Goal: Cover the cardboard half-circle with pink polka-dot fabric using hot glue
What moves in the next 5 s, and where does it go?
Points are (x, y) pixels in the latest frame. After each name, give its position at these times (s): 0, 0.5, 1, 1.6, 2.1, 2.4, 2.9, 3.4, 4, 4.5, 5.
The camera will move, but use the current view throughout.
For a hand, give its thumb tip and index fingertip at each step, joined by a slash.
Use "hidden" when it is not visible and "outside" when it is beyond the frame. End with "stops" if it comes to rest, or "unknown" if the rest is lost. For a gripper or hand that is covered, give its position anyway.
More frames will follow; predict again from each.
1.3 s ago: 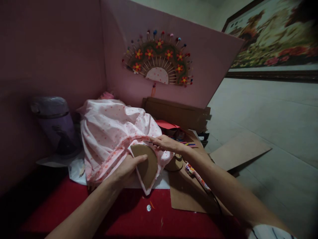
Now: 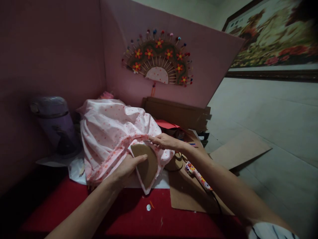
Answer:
cardboard half-circle: (146, 166) (147, 166) (147, 165) (145, 161) (146, 161) (146, 165) (147, 170) (157, 205) (130, 210) (126, 213) (121, 213)
pink polka-dot fabric: (116, 133) (116, 134) (116, 133) (116, 132) (116, 132) (117, 132) (116, 133) (118, 136) (118, 135) (121, 138) (119, 137)
small black thread snips: (153, 141) (153, 142) (155, 142) (161, 149) (163, 149) (164, 153) (166, 160) (154, 137) (160, 139) (152, 177) (147, 174)
left hand: (149, 157)/(149, 154) (149, 157)/(149, 155) (148, 156)/(149, 152) (144, 152)/(148, 148) (144, 152)/(147, 148) (141, 150)/(142, 147) (146, 154)/(145, 150) (160, 179)/(160, 172) (136, 180)/(138, 178) (135, 187)/(135, 183) (131, 186)/(133, 183)
right hand: (148, 136)/(155, 148) (148, 137)/(156, 149) (151, 138)/(158, 149) (151, 158)/(159, 159) (152, 158)/(155, 154) (153, 162)/(157, 159) (154, 167)/(158, 165) (146, 142)/(151, 145) (156, 137)/(157, 148) (149, 172)/(159, 189) (147, 170)/(151, 189)

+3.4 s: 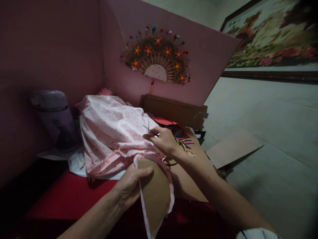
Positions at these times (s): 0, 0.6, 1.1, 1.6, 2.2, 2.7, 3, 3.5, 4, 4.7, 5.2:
cardboard half-circle: (155, 193) (129, 198) (126, 200) (121, 200) (122, 202) (119, 200) (120, 202) (120, 202) (120, 203) (123, 200) (124, 201)
small black thread snips: (152, 132) (158, 134) (150, 168) (146, 166) (142, 166) (140, 164) stops
left hand: (157, 170)/(158, 164) (135, 171)/(137, 169) (134, 177)/(134, 174) (130, 176)/(133, 174) (131, 178)/(134, 174) (129, 175)/(131, 169) (130, 177)/(134, 171) (131, 177)/(133, 172) (130, 178)/(133, 173) (132, 175)/(134, 170) (133, 177)/(135, 172)
right hand: (144, 136)/(150, 139) (155, 132)/(155, 143) (148, 163)/(157, 179) (145, 162)/(149, 180) (139, 162)/(148, 178) (138, 159)/(148, 176) (138, 159)/(144, 175) stops

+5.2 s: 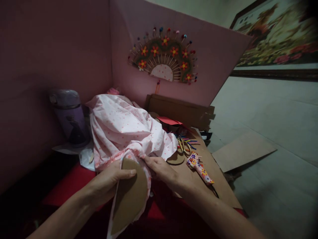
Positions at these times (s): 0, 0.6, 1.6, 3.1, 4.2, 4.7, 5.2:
small black thread snips: (145, 159) (145, 158) (143, 159) (141, 158) (142, 158) (142, 158) (151, 158)
left hand: (139, 172)/(140, 168) (139, 172)/(140, 167) (141, 174)/(143, 171) (140, 176)/(141, 175) (141, 176)/(143, 175) (140, 177)/(142, 174) (137, 171)/(139, 167)
right hand: (142, 154)/(148, 170) (145, 154)/(151, 169) (142, 155)/(149, 169) (142, 154)/(148, 167) (141, 154)/(149, 167) (142, 154)/(150, 168) (143, 164)/(148, 169)

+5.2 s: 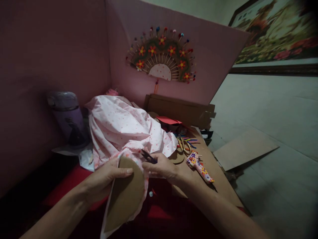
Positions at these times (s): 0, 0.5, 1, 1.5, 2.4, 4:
cardboard half-circle: (126, 193) (133, 185) (142, 169) (142, 179) (133, 200) (132, 154)
pink polka-dot fabric: (126, 129) (125, 128) (125, 128) (125, 129) (126, 132) (125, 119)
small black thread snips: (150, 157) (164, 160) (157, 154) (160, 164) (154, 184) (156, 139)
left hand: (135, 171)/(138, 166) (137, 163)/(139, 160) (144, 151)/(144, 148) (142, 160)/(142, 153) (137, 177)/(135, 170) (140, 143)/(143, 137)
right hand: (141, 164)/(147, 168) (155, 164)/(155, 176) (145, 163)/(145, 160) (145, 173)/(147, 172) (139, 192)/(142, 195) (155, 134)/(153, 146)

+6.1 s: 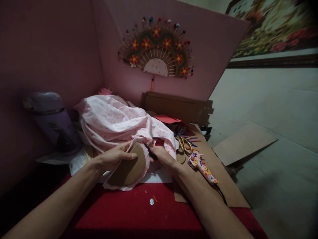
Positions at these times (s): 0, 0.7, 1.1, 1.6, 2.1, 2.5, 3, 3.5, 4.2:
right hand: (149, 142)/(150, 159) (149, 141)/(150, 158) (147, 142)/(149, 155) (148, 140)/(149, 155) (148, 141)/(148, 156) (147, 143)/(146, 156) (147, 143)/(146, 157) (147, 143)/(141, 151) (147, 143)/(145, 155)

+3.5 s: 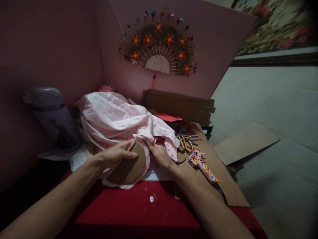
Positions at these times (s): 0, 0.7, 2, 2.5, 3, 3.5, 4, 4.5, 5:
cardboard half-circle: (129, 167) (129, 167) (129, 167) (129, 168) (129, 170) (129, 171) (129, 171) stops
left hand: (139, 156)/(140, 149) (138, 156)/(142, 147) (138, 156)/(141, 149) (139, 158)/(142, 148) (139, 159)/(145, 148) (139, 159)/(145, 149) (139, 160)/(146, 148) (139, 162)/(148, 148) (139, 163)/(147, 149)
right hand: (147, 140)/(141, 148) (148, 141)/(145, 153) (147, 140)/(144, 153) (147, 141)/(140, 148) (146, 142)/(142, 148) (147, 142)/(144, 151) (147, 142)/(148, 154) (147, 143)/(144, 151) (148, 142)/(150, 152)

